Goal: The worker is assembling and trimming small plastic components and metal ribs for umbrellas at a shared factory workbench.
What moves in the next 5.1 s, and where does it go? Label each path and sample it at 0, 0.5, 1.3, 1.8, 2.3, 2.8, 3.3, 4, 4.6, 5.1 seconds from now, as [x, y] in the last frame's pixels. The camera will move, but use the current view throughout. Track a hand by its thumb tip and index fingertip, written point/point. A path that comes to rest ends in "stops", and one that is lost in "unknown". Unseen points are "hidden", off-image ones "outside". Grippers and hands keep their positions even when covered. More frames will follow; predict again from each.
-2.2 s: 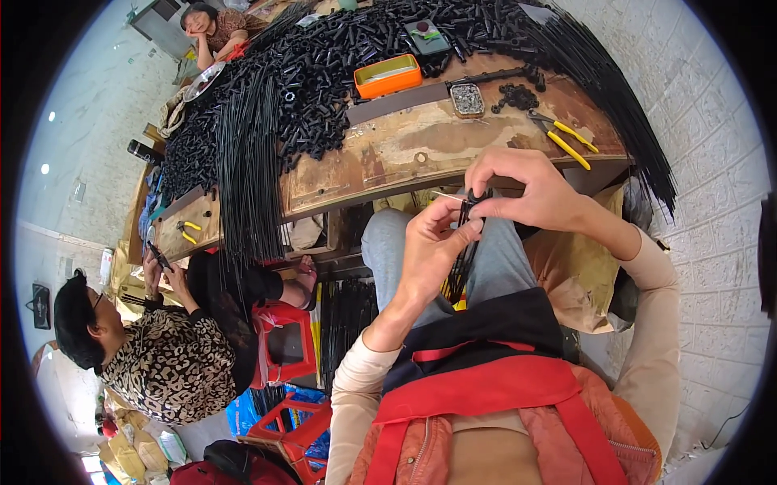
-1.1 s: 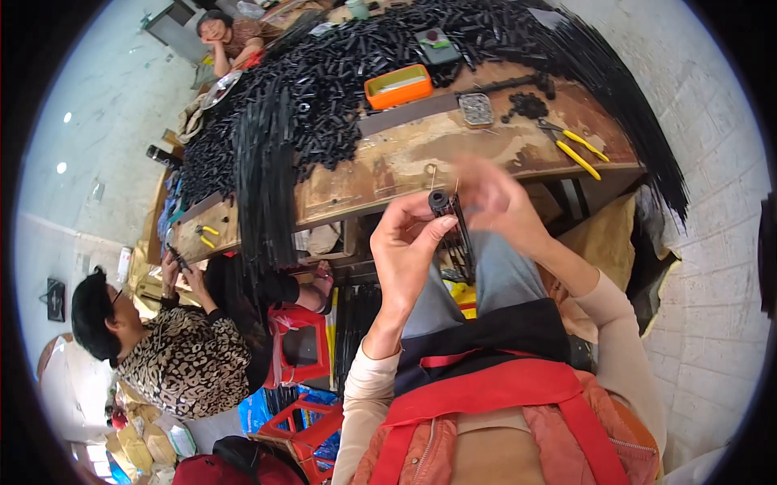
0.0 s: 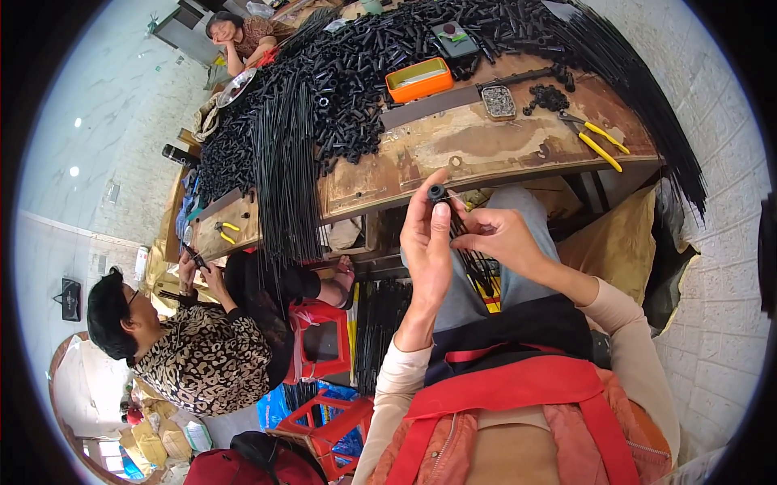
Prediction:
black umbrella rib assembly with plastic runner: [466, 246] [472, 255] [461, 255] [451, 279] [470, 289] [484, 277] [476, 271] [468, 262] [466, 267] [453, 248]
yellow-handled end-cutting pliers: [591, 137] [596, 129] [537, 226] [483, 233] [529, 291] [549, 284] [537, 267] [524, 242] [513, 259] [503, 117]
left hand: [445, 202]/[444, 177] [452, 206]/[445, 180] [478, 233]/[474, 213] [468, 262]/[467, 224] [495, 298]/[499, 259] [499, 283]/[505, 242] [496, 269]/[503, 236] [477, 252]/[484, 224] [481, 259]/[472, 249] [428, 219]/[439, 200]
right hand: [457, 246]/[464, 237] [576, 166]/[579, 153] [542, 240]/[526, 205] [517, 227]/[476, 204] [538, 318]/[523, 283] [551, 322]/[543, 297] [552, 299]/[541, 268] [530, 260]/[530, 231] [522, 273]/[537, 277] [526, 129]/[518, 122]

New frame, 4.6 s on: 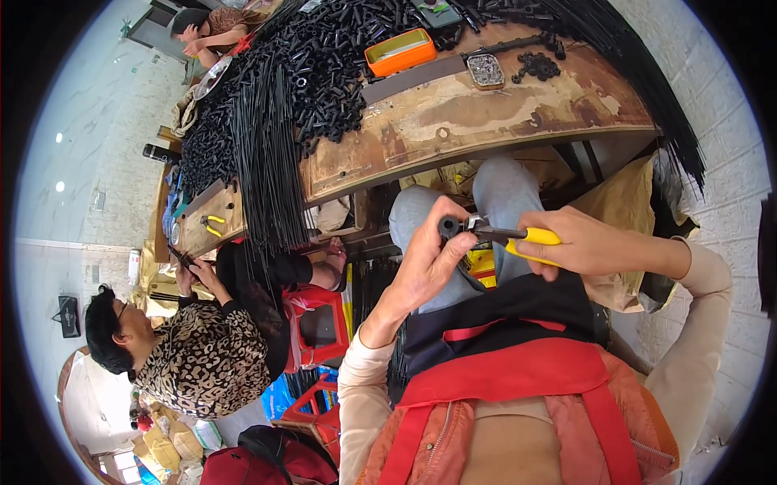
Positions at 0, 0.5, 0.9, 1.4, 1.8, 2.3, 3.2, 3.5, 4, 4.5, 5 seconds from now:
black umbrella rib assembly with plastic runner: [459, 247] [443, 228] [448, 219] [458, 247] [458, 257] [468, 262] [464, 251] [460, 251] [459, 248] [462, 249] [464, 257]
yellow-handled end-cutting pliers: [512, 239] [489, 85] [471, 65] [499, 44] [508, 120] [528, 188] [506, 179] [501, 173] [493, 173] [509, 222] [521, 236]
left hand: [474, 238]/[464, 227] [415, 198]/[425, 177] [431, 193]/[450, 178] [449, 222]/[470, 189] [434, 203]/[460, 183] [443, 208]/[476, 173] [434, 200]/[463, 166] [432, 202]/[464, 166] [426, 197]/[457, 162] [437, 195]/[475, 206] [443, 208]/[483, 205]
right hand: [520, 251]/[535, 254] [513, 99]/[505, 92] [495, 75]/[486, 69] [484, 58]/[481, 65] [485, 144]/[474, 149] [481, 208]/[477, 210] [468, 208]/[467, 200] [469, 199]/[468, 195] [462, 193]/[465, 182] [524, 238]/[509, 217] [523, 238]/[516, 242]

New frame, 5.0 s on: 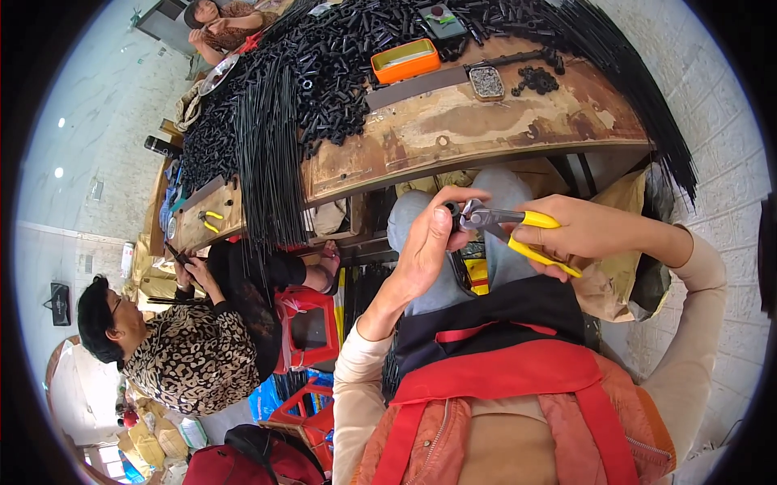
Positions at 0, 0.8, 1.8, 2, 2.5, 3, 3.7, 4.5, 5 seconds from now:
black umbrella rib assembly with plastic runner: [458, 255] [471, 262] [378, 323] hidden hidden hidden hidden hidden hidden
yellow-handled end-cutting pliers: [512, 232] [528, 231] hidden hidden [603, 106] stops
small dark red fruit: [437, 11] [437, 11] [437, 11] [437, 11] [437, 11] [437, 11] [377, 20] hidden hidden
thin toothpick: hidden hidden hidden hidden hidden hidden [402, 6] [614, 447] [505, 264]
left hand: [439, 207]/[478, 207] [453, 216]/[487, 209] [368, 273]/[368, 269] [373, 250]/[373, 239] [442, 233]/[448, 217] [441, 224]/[447, 209] [442, 220]/[447, 208] [446, 230]/[452, 219] [444, 229]/[450, 218]
right hand: [515, 239]/[508, 243] [529, 242]/[507, 218] [577, 98]/[583, 84] [533, 62]/[535, 61] [463, 16]/[461, 14] [456, 9]/[455, 8] [432, 5]/outside [637, 390]/[643, 431] [532, 169]/[533, 146]

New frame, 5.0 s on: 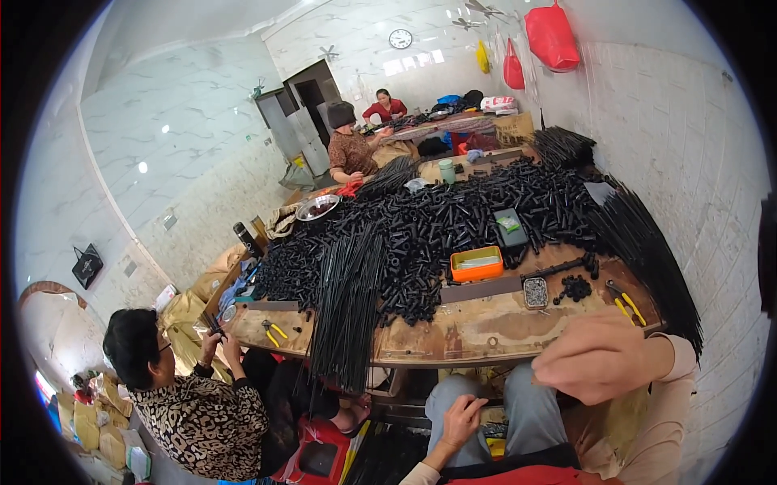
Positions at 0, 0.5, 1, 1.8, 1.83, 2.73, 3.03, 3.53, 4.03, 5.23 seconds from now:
thin toothpick: [516, 427] [488, 381] [441, 374] [513, 220] [516, 217] [503, 215] [501, 218] hidden hidden hidden
left hand: [477, 408]/[485, 400] [477, 407]/[484, 398] [479, 406]/[485, 398] [469, 413]/[476, 405] [469, 413]/[476, 405] [464, 414]/[473, 405] [464, 414]/[472, 405] [469, 413]/[477, 403] [469, 419]/[478, 412] [497, 430]/[504, 425]
right hand: [541, 384]/[539, 379] [512, 370]/[502, 364] [478, 364]/[470, 357] [520, 224]/[521, 221] [522, 221]/[524, 218] [516, 218]/[515, 217] [514, 219]/[513, 219] [521, 216]/[520, 217] [615, 292]/[618, 290] [661, 238]/[662, 237]

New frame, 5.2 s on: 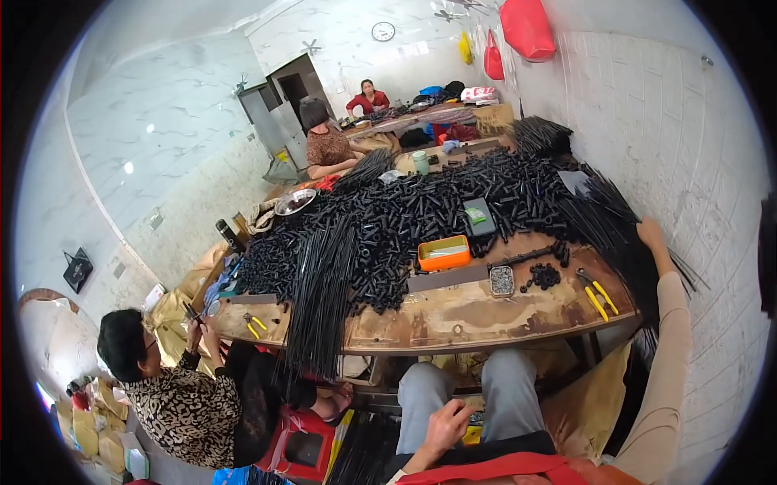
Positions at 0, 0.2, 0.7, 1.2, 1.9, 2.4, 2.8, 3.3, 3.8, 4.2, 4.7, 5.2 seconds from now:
bunch of loose black umbrella ribs: [643, 228] [644, 221] [641, 187] [623, 140] [379, 332] [386, 311] [416, 305] [409, 309] [386, 308] [394, 304] stops
left hand: [465, 415]/[471, 410] [463, 414]/[470, 408] [459, 409]/[467, 403] [388, 270]/[387, 248] [377, 317]/[396, 324] [384, 295]/[405, 302] [413, 323]/[438, 316] [424, 321]/[432, 308] [387, 315]/[398, 312] [397, 307]/[410, 315] [393, 305]/[408, 305] [401, 306]/[415, 299]
right hand: [632, 227]/[634, 227] [636, 214]/[639, 212] [632, 189]/[640, 197] [620, 141]/[614, 152] [437, 348]/[435, 351] [459, 231]/[450, 232] [389, 159]/[379, 183] [392, 215]/[428, 226] [489, 66]/[484, 87] [405, 205]/[416, 221] [407, 221]/[423, 243] [394, 256]/[403, 258]

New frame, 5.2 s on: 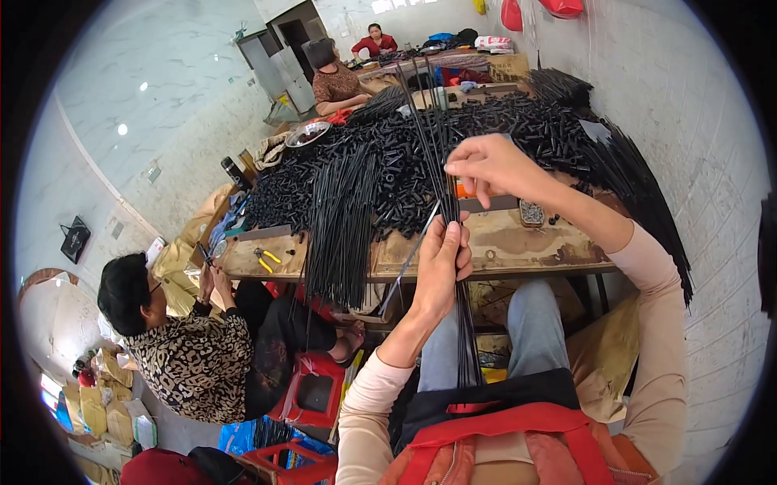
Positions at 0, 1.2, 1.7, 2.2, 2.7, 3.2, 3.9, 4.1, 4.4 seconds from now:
bunch of loose black umbrella ribs: [450, 218] [463, 219] [480, 232] [487, 240] [479, 237] [439, 227] [448, 218] [461, 216] [482, 218]
left hand: [454, 223]/[467, 217] [460, 210]/[478, 212] [472, 217]/[495, 221] [486, 258]/[508, 256] [484, 254]/[495, 247] [436, 264]/[464, 256] [445, 260]/[474, 253] [459, 259]/[486, 254] [479, 260]/[504, 256]
right hand: [450, 168]/[456, 172] [446, 124]/[437, 143] [470, 162]/[449, 168] [479, 209]/[454, 213] [465, 184]/[444, 199] [375, 77]/[360, 60] [448, 174]/[427, 184] [479, 156]/[440, 179] [497, 164]/[458, 192]

